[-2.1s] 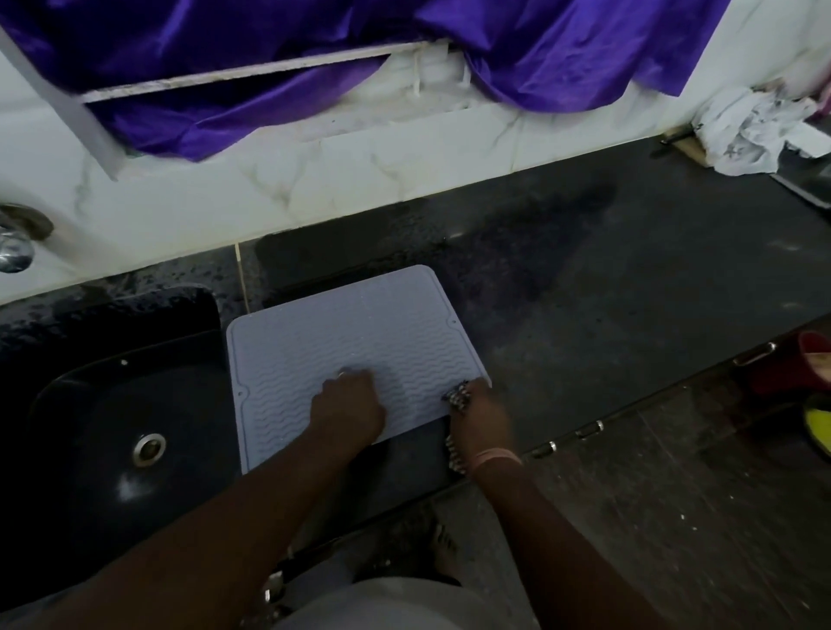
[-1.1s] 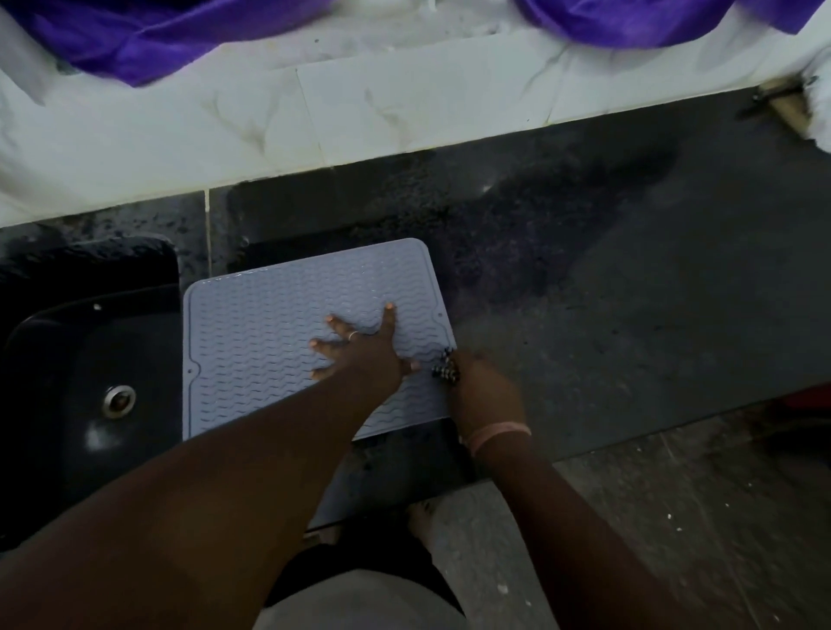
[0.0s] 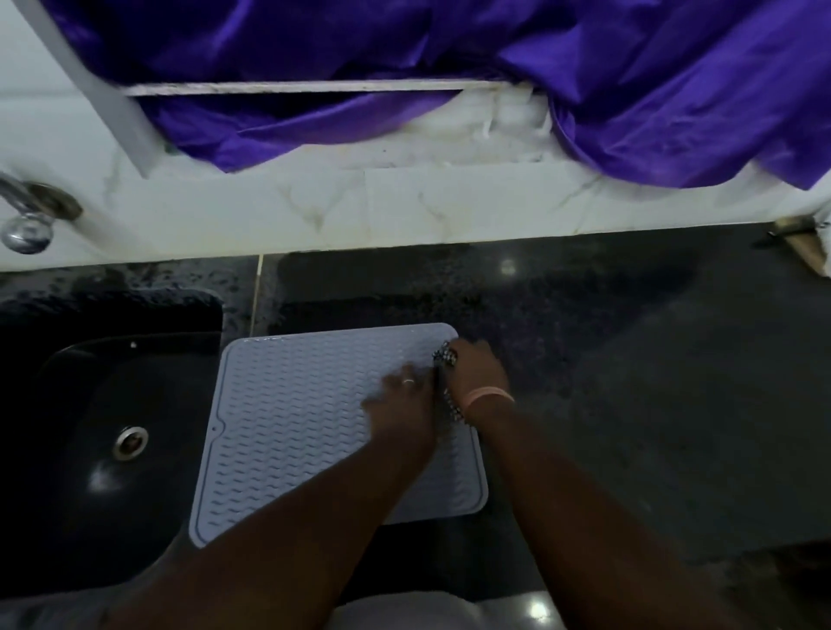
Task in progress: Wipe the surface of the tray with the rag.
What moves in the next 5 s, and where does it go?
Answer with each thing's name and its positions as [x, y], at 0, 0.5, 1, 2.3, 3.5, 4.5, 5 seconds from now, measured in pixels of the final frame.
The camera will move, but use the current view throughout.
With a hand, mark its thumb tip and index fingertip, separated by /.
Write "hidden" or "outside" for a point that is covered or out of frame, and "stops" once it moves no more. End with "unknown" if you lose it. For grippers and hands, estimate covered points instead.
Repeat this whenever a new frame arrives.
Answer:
black and white checkered rag: [448, 374] [466, 410] [449, 365] [443, 317] [222, 357] [349, 339] [516, 340]
left hand: [434, 425]/[426, 365] [431, 433]/[418, 361] [429, 436]/[422, 353] [431, 437]/[411, 338] [259, 372]/[213, 350] [327, 376]/[309, 327] [351, 385]/[321, 334]
right hand: [453, 359]/[455, 350] [462, 398]/[463, 398] [455, 363]/[455, 357] [444, 311]/[452, 303] [225, 341]/[227, 332] [365, 344]/[360, 336] [478, 360]/[474, 345]

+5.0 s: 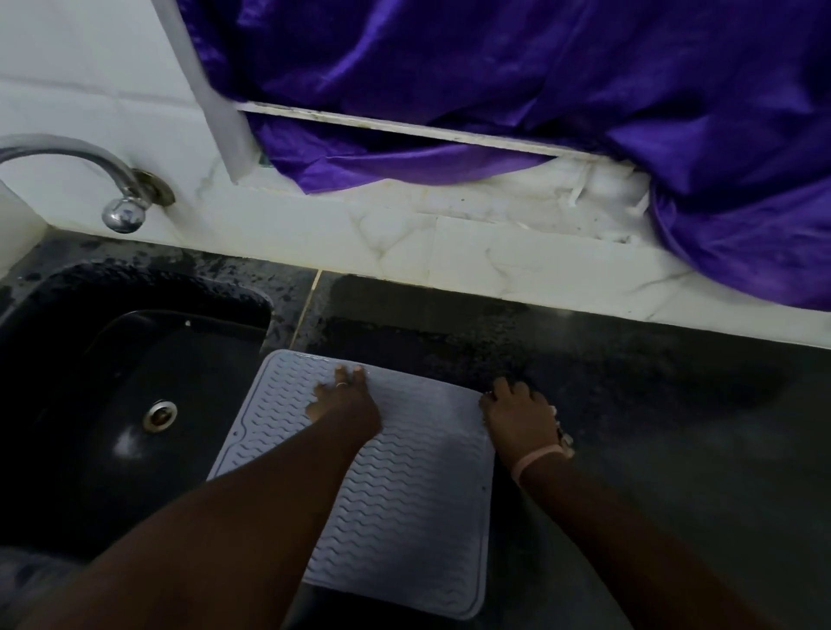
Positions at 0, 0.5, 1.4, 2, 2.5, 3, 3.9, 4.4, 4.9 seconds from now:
black and white checkered rag: [556, 429] [426, 377] [260, 396] [241, 479] [262, 437] [176, 595] [208, 576] [355, 595] [492, 611]
left hand: [372, 426]/[357, 365] [321, 390]/[321, 383] [183, 535]/[193, 468] [195, 535]/[194, 472] [195, 542]/[183, 485] [160, 550]/[134, 503] [174, 553]/[183, 539] [195, 565]/[193, 549] [202, 576]/[188, 540]
right hand: [509, 438]/[509, 420] [439, 384]/[438, 367] [262, 363]/[282, 361] [234, 423]/[248, 433] [237, 409]/[252, 409] [149, 564]/[152, 571] [215, 585]/[197, 553] [333, 589]/[330, 575] [465, 598]/[464, 575]

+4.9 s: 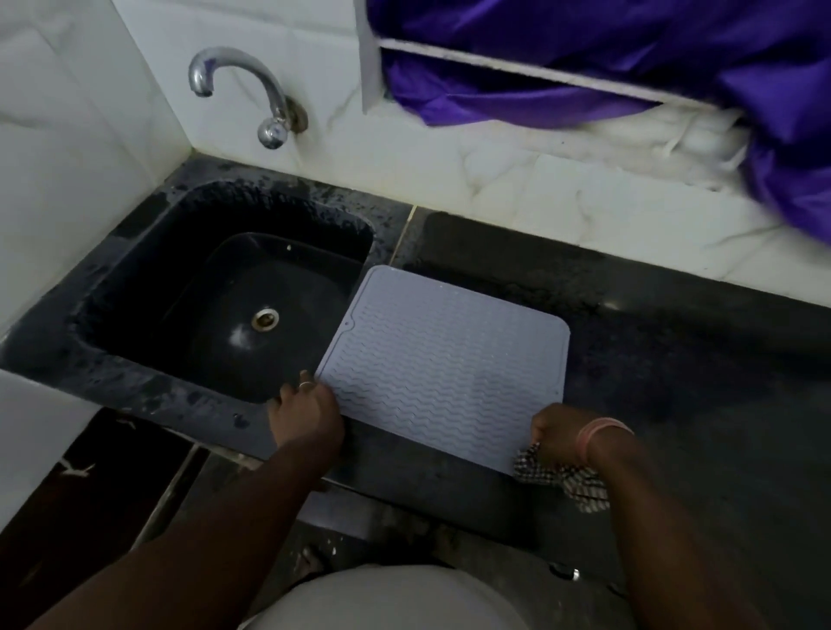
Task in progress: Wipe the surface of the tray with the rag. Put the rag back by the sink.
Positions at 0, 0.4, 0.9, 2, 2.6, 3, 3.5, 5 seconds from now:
black and white checkered rag: [561, 475] [427, 422] [328, 407] [249, 275] [175, 221] [191, 212] [220, 164] [212, 161]
left hand: [330, 410]/[316, 387] [382, 374]/[390, 394] [303, 348]/[329, 377] [238, 261]/[283, 276] [137, 189]/[171, 200] [156, 197]/[169, 206] [186, 159]/[195, 161] [349, 262]/[352, 263]
right hand: [538, 462]/[536, 450] [419, 401]/[423, 385] [336, 396]/[364, 376] [246, 284]/[246, 272] [153, 227]/[181, 225] [190, 206]/[196, 205] [225, 156]/[226, 148] [414, 297]/[405, 305]

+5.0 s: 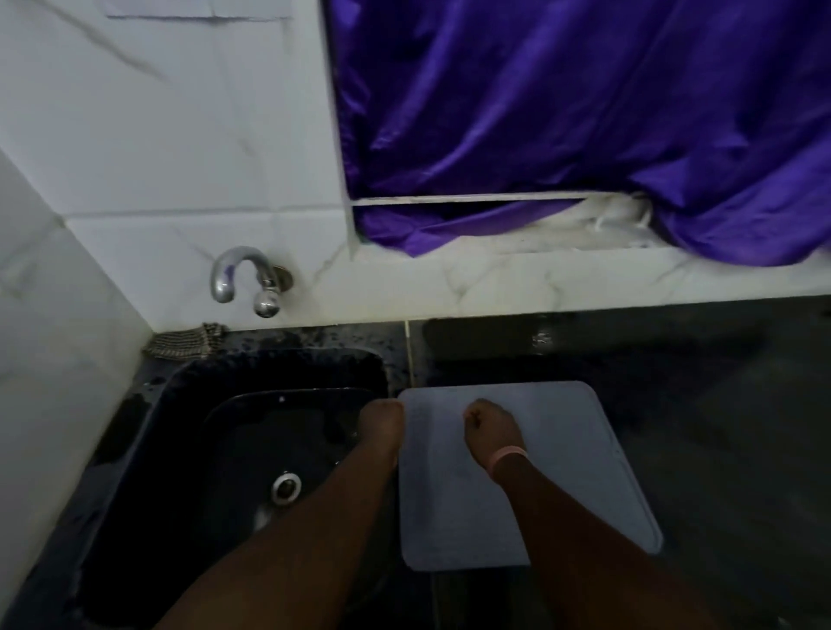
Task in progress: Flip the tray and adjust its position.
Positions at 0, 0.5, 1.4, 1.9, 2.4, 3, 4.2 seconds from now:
gray ribbed silicone tray: [517, 470] [493, 467] [513, 459] [526, 400] [516, 371] [524, 377] [538, 377]
left hand: [399, 406]/[406, 407] [428, 460]/[405, 452] [445, 405]/[451, 414] [452, 360]/[453, 365] [463, 351]/[446, 349] [456, 392]/[451, 387] [435, 409]/[437, 404]
right hand: [473, 417]/[469, 428] [595, 471]/[624, 455] [632, 414]/[622, 430] [651, 351]/[639, 346] [617, 337]/[622, 336] [631, 367]/[628, 366] [649, 396]/[651, 388]

